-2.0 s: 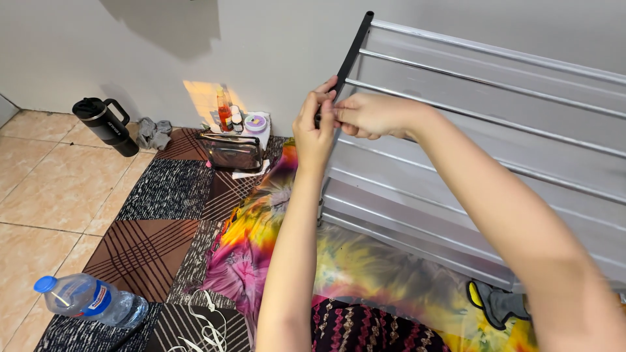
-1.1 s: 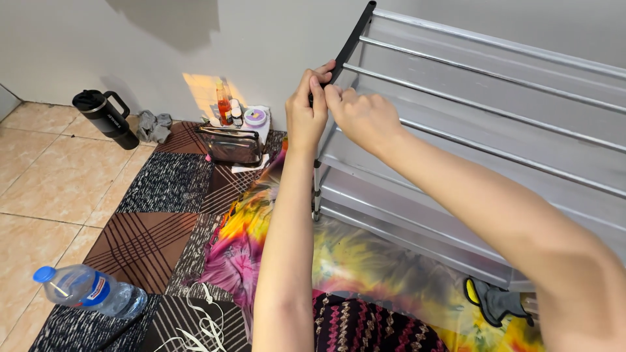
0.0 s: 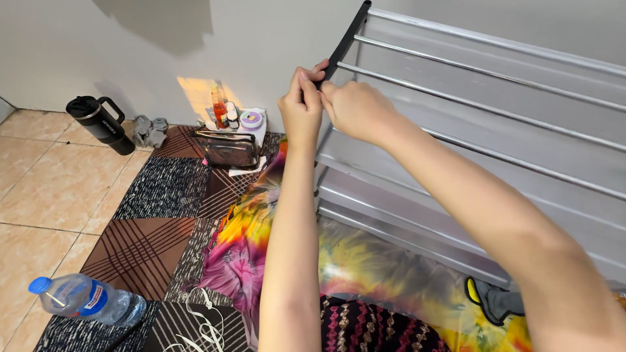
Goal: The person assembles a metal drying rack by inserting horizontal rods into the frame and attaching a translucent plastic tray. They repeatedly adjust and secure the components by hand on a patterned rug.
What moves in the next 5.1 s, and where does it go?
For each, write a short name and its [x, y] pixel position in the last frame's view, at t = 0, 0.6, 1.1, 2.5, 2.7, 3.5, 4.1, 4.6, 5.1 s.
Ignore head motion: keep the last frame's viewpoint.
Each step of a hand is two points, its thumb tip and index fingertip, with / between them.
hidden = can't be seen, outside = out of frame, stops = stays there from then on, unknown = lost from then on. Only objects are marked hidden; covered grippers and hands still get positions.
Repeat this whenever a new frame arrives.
long silver metal rod: [499, 155] [480, 142] [493, 120] [560, 119] [560, 119] [548, 114] [567, 116] [590, 99] [507, 166]
metal rack with black brackets and translucent panels: [465, 173] [457, 163] [473, 155] [473, 155] [473, 155] [462, 151] [454, 154] stops
left hand: [305, 72]/[318, 79] [279, 73]/[293, 83] [317, 120]/[303, 102] [375, 103]/[360, 80] [534, 154]/[559, 120] outside outside outside outside
right hand: [324, 100]/[336, 103] [314, 92]/[328, 82] [330, 85]/[345, 74] [553, 96]/[554, 81] outside outside outside outside outside

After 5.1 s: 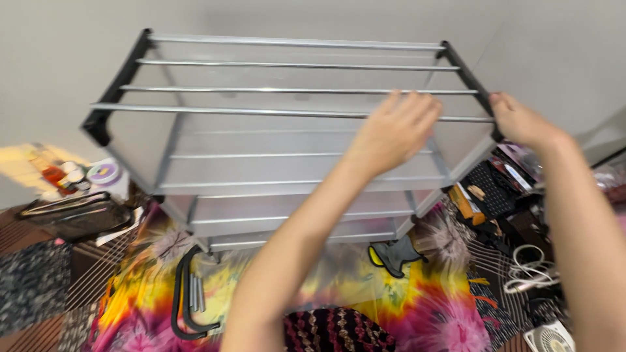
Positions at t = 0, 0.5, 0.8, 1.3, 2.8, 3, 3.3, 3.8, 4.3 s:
long silver metal rod: [303, 113] [303, 113] [303, 113] [303, 113] [303, 113] [303, 113] [303, 113] [303, 113] [299, 130]
long silver metal rod: [305, 90] [305, 90] [305, 90] [324, 143] [316, 129] [322, 130] [314, 119] [309, 88] [309, 88]
metal rack with black brackets and translucent panels: [305, 153] [297, 162] [286, 173] [310, 192] [298, 185] [300, 187] [293, 181] [291, 178] [281, 175]
left hand: [421, 130]/[429, 106] [105, 113]/[100, 96] [97, 156]/[77, 134] [137, 156]/[119, 153] [137, 144]/[129, 153] [128, 140]/[123, 148] [125, 136]/[122, 141] [83, 113]/[116, 125] [12, 126]/[75, 100]
right hand: [493, 98]/[489, 96] [328, 70]/[321, 67] [172, 98]/[177, 96] [129, 150]/[133, 154] [131, 133]/[154, 143] [142, 139]/[160, 130] [146, 136]/[162, 123] [183, 118]/[187, 107] [191, 147]/[190, 135]

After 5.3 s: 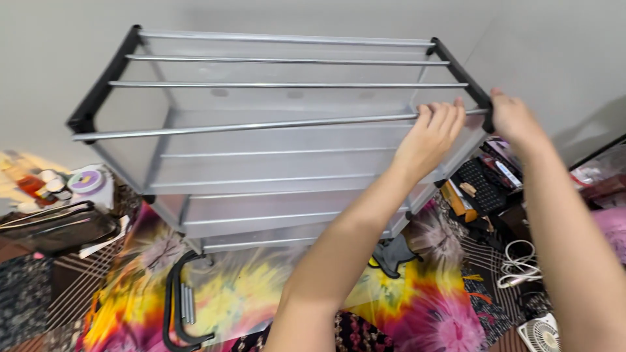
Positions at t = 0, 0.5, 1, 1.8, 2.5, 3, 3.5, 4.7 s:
long silver metal rod: [298, 123] [285, 100] [285, 128] [280, 149] [284, 164] [282, 201] [288, 233] [309, 198]
left hand: [446, 129]/[453, 98] [488, 122]/[461, 119] [473, 126]/[462, 104] [488, 119]/[464, 128] [447, 145]/[443, 148] [462, 217]/[464, 210] [421, 222]/[422, 213] [352, 203]/[324, 200]
right hand: [497, 89]/[483, 114] [494, 94]/[482, 109] [491, 99]/[479, 103] [491, 103]/[481, 117] [491, 101]/[483, 104] [406, 146]/[403, 145] [386, 167]/[366, 190] [436, 167]/[451, 193]

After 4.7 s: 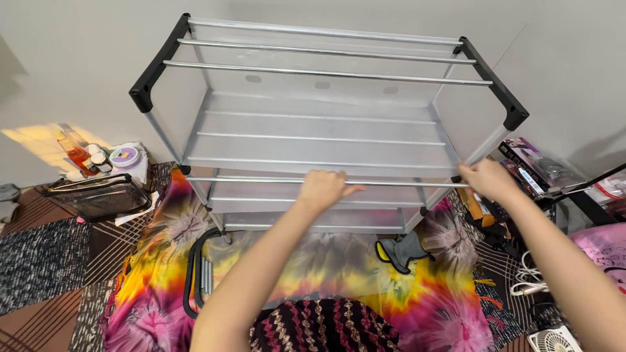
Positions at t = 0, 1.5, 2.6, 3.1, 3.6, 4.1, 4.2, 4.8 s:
long silver metal rod: [328, 182] [299, 251] stops
left hand: [369, 191]/[341, 187] [240, 261]/[243, 250] [260, 267]/[246, 251] [261, 265]/[247, 249] [279, 256]/[266, 235] [350, 194]/[343, 184] [356, 168]/[358, 151] [493, 93]/[483, 78]
right hand: [455, 164]/[468, 191] [355, 251]/[349, 244] [354, 253]/[343, 235] [355, 253]/[344, 234] [339, 258]/[332, 233] [388, 185]/[386, 162] [428, 149]/[427, 131] [497, 95]/[509, 101]

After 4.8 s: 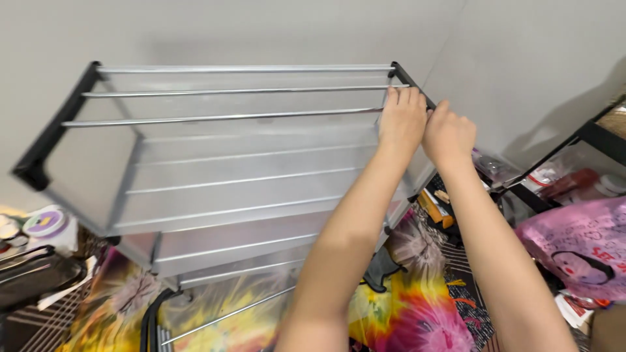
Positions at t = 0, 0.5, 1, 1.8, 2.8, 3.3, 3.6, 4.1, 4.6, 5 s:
long silver metal rod: [269, 115] [255, 126] [257, 123] [261, 130] [261, 130] [245, 150] [241, 150] [226, 155] [230, 163] [222, 164]
metal rack with black brackets and translucent panels: [269, 179] [257, 190] [259, 185] [277, 186] [295, 179] [299, 181] [296, 181] [296, 183] stops
left hand: [425, 112]/[414, 99] [420, 126]/[415, 128] [412, 125]/[415, 125] [331, 96]/[324, 82] [64, 120]/[43, 137] [45, 143]/[53, 161] [28, 149]/[39, 166] [20, 148]/[33, 163] [26, 157]/[23, 178] [8, 150]/[23, 181]
right hand: [429, 113]/[441, 116] [429, 127]/[445, 131] [432, 130]/[449, 134] [436, 128]/[454, 132] [427, 102]/[439, 100] [162, 143]/[192, 161] [130, 158]/[167, 157] [128, 166]/[167, 153] [69, 175]/[112, 177] [77, 178]/[115, 162]

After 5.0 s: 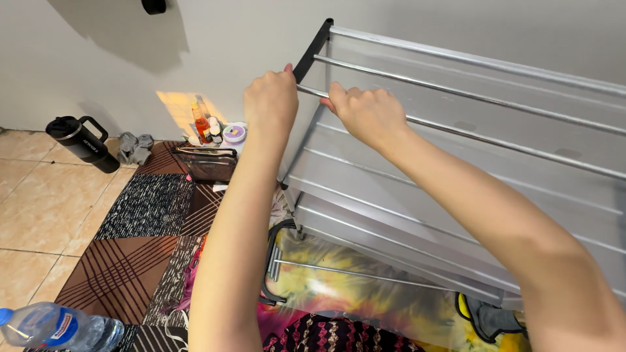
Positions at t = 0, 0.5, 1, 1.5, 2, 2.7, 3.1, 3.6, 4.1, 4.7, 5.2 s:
long silver metal rod: [465, 134] [464, 139] [460, 150] [462, 151] [464, 146] [476, 159] [472, 159] [462, 157] [462, 151] [463, 152] [462, 147]
metal rack with black brackets and translucent panels: [440, 188] [437, 192] [438, 199] [438, 199] [440, 195] [444, 200] [441, 201] [435, 199] stops
left hand: [290, 69]/[283, 94] [295, 78]/[286, 97] [287, 89]/[277, 109] [289, 82]/[276, 103] [288, 79]/[281, 99] [311, 68]/[301, 98] [310, 69]/[297, 99] [311, 69]/[295, 99] [308, 65]/[295, 96] [315, 65]/[296, 92] [313, 49]/[298, 77]
right hand: [323, 104]/[349, 102] [323, 86]/[334, 116] [302, 108]/[323, 112] [304, 104]/[328, 107] [353, 104]/[365, 135] [349, 127]/[381, 128] [339, 114]/[358, 126] [326, 120]/[352, 120] [326, 115]/[350, 114] [319, 110]/[341, 116] [336, 122]/[349, 103]

